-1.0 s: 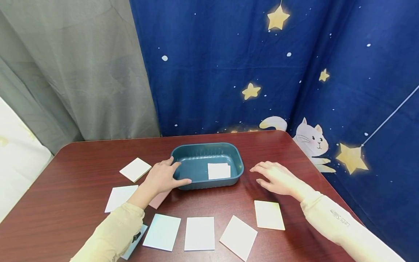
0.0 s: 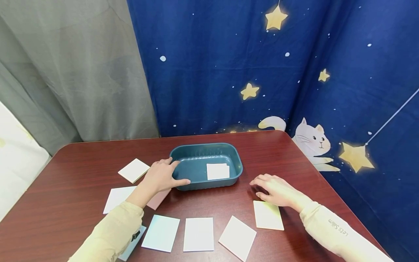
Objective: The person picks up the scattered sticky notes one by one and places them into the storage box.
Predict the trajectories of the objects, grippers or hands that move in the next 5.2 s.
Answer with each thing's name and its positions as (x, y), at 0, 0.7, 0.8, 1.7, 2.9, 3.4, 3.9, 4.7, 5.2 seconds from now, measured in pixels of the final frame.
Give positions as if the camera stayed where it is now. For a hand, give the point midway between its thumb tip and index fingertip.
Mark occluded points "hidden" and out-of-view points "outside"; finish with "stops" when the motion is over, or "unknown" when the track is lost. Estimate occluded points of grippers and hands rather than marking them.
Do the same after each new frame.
yellow sticky note pad: (268, 215) (268, 215) (268, 215) (268, 215) (268, 217) (268, 219) (271, 225) (273, 220) (271, 203)
right hand: (251, 191) (251, 202) (251, 203) (253, 209) (254, 213) (256, 216) (259, 213) (261, 206) (262, 189)

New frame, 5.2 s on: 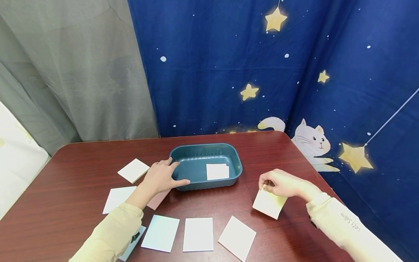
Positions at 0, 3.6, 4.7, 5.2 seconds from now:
yellow sticky note pad: (270, 203) (235, 164) (223, 162) (220, 166)
right hand: (261, 189) (228, 151) (217, 150) (212, 155)

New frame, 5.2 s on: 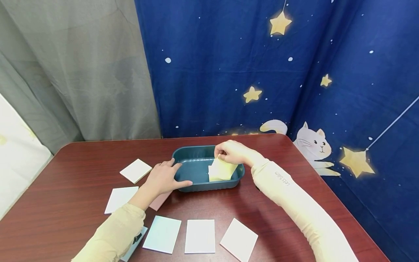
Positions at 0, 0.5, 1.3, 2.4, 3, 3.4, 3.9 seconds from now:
right hand: (215, 157) (212, 162) (209, 166) (207, 171) (215, 172) (221, 186) (227, 205)

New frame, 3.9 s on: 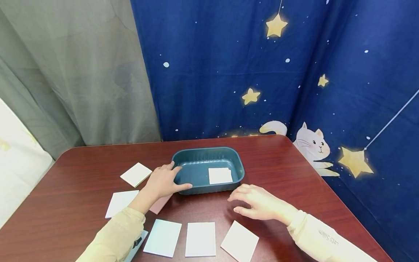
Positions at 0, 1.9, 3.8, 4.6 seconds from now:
pale pink sticky note pad: (240, 242) (243, 243) (243, 221) (236, 201)
right hand: (228, 207) (238, 238) (242, 209) (235, 191)

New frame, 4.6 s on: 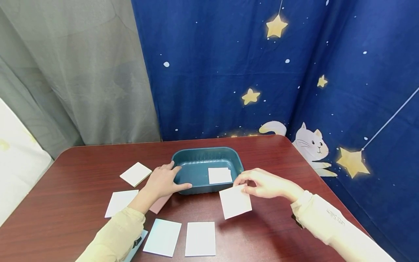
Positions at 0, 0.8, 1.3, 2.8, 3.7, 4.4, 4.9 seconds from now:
pale pink sticky note pad: (236, 201) (228, 183) (225, 176) (214, 170) (206, 175) stops
right hand: (235, 191) (228, 174) (226, 166) (214, 161) (206, 167) (205, 169) (205, 173)

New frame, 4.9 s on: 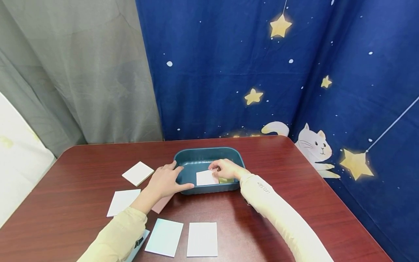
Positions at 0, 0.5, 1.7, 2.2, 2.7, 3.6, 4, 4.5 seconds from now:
right hand: (207, 173) (207, 173) (212, 172) (210, 186) (207, 206) (200, 234) (199, 238) (198, 240)

